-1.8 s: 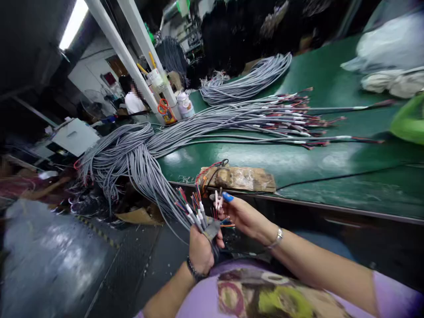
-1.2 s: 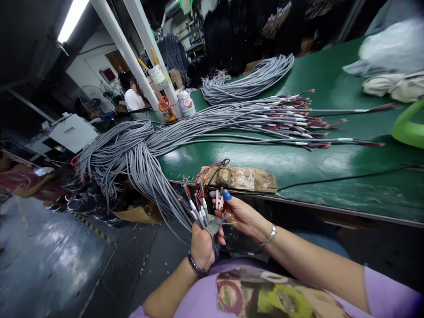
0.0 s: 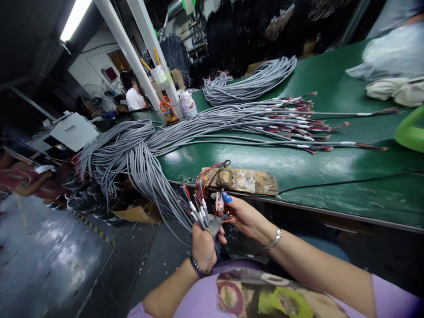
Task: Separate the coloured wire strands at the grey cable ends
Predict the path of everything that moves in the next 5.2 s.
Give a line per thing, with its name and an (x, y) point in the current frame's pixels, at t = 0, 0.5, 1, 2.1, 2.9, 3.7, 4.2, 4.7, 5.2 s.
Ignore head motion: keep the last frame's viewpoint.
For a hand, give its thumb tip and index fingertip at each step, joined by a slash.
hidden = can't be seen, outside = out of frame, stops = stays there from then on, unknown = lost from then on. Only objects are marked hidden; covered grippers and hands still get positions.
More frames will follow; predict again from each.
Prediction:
bunch of grey cables with coloured wire ends: (199, 216) (198, 218) (193, 220) (198, 223) (200, 224) (193, 226) (192, 226) (192, 227) (194, 215)
left hand: (219, 217)/(220, 225) (218, 219)/(218, 227) (214, 221)/(214, 227) (219, 224)/(220, 235) (221, 225)/(222, 231) (213, 225)/(214, 230) (211, 224)/(214, 230) (212, 225)/(214, 230) (215, 221)/(216, 224)
right hand: (223, 194)/(222, 205) (227, 191)/(218, 200) (225, 194)/(220, 202) (224, 211)/(225, 221) (226, 227)/(226, 228) (213, 223)/(216, 227) (212, 224)/(213, 224) (214, 221)/(216, 226) (222, 198)/(221, 206)

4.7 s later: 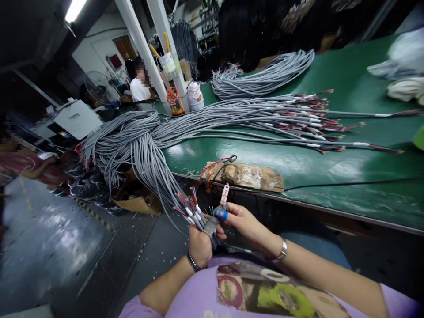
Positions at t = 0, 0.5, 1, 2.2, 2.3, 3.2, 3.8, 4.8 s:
bunch of grey cables with coloured wire ends: (195, 218) (198, 207) (202, 205) (205, 218) (205, 219) (195, 216) (200, 209) (202, 211)
left hand: (215, 218)/(216, 222) (219, 213)/(220, 217) (220, 210)/(222, 215) (222, 219)/(223, 228) (221, 219)/(222, 226) (214, 215)/(215, 220) (221, 210)/(221, 216) (220, 210)/(221, 215)
right hand: (218, 213)/(219, 218) (228, 192)/(225, 199) (230, 185)/(223, 196) (221, 214)/(223, 219) (220, 214)/(225, 218) (225, 204)/(228, 211) (230, 187)/(221, 195) (231, 187)/(222, 195)

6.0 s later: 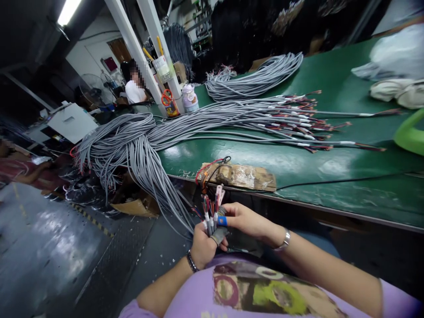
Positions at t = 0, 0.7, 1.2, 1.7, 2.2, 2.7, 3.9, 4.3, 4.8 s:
bunch of grey cables with coloured wire ends: (205, 223) (200, 211) (204, 209) (198, 216) (193, 216) (191, 211) (193, 218) (195, 210) (197, 211)
left hand: (226, 226)/(225, 238) (221, 213)/(223, 223) (225, 212)/(225, 219) (218, 219)/(220, 227) (214, 217)/(216, 226) (212, 216)/(215, 222) (210, 218)/(213, 221) (215, 211)/(218, 220) (216, 211)/(218, 218)
right hand: (216, 221)/(219, 227) (225, 189)/(219, 201) unknown

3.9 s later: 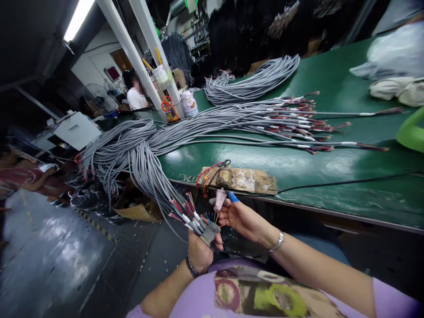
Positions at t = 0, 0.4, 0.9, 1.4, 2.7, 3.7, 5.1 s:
bunch of grey cables with coloured wire ends: (193, 223) (196, 216) (198, 216) (192, 219) (191, 221) (181, 231) (192, 223)
left hand: (211, 223)/(214, 226) (216, 216)/(219, 225) (217, 216)/(219, 223) (210, 214)/(213, 224) (211, 222)/(217, 223) (203, 234)/(207, 230) (213, 222)/(216, 231)
right hand: (227, 194)/(221, 205) (225, 193)/(216, 202) (226, 190)/(217, 199) (222, 193)/(217, 200) (238, 214)/(232, 211) (226, 246)/(226, 247) (218, 226)/(223, 230)

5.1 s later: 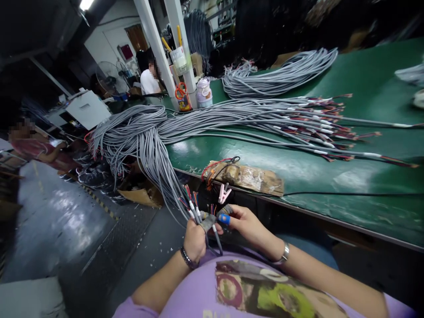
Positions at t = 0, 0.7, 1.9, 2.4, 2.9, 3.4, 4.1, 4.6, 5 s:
bunch of grey cables with coloured wire ends: (194, 211) (203, 213) (194, 211) (201, 213) (199, 213) (202, 214) (199, 213) (199, 203) (203, 202)
left hand: (214, 213)/(217, 221) (224, 218)/(225, 227) (215, 211)/(216, 218) (223, 216)/(222, 226) (220, 218)/(217, 224) (224, 221)/(221, 229) (223, 218)/(220, 226) (221, 210)/(218, 217) (225, 210)/(219, 216)
right hand: (219, 217)/(223, 222) (220, 212)/(221, 217) (223, 219)/(225, 223) (226, 212)/(227, 217) (226, 216)/(224, 217) (229, 210)/(225, 213) (229, 208)/(228, 213) (230, 186)/(221, 198) (229, 185)/(221, 192)

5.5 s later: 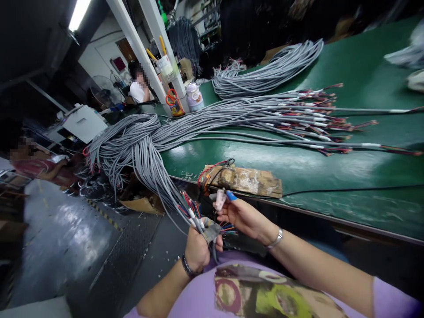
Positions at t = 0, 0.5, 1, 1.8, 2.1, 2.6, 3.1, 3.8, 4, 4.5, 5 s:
right hand: (226, 192)/(218, 200) (219, 216)/(220, 221) (219, 218)/(217, 221) (227, 194)/(219, 203) (225, 193)/(218, 199) (229, 191)/(222, 199) (225, 192)/(217, 200) (223, 190)/(217, 196) (226, 189)/(218, 197) (227, 196)/(220, 205) (226, 203)/(220, 210)

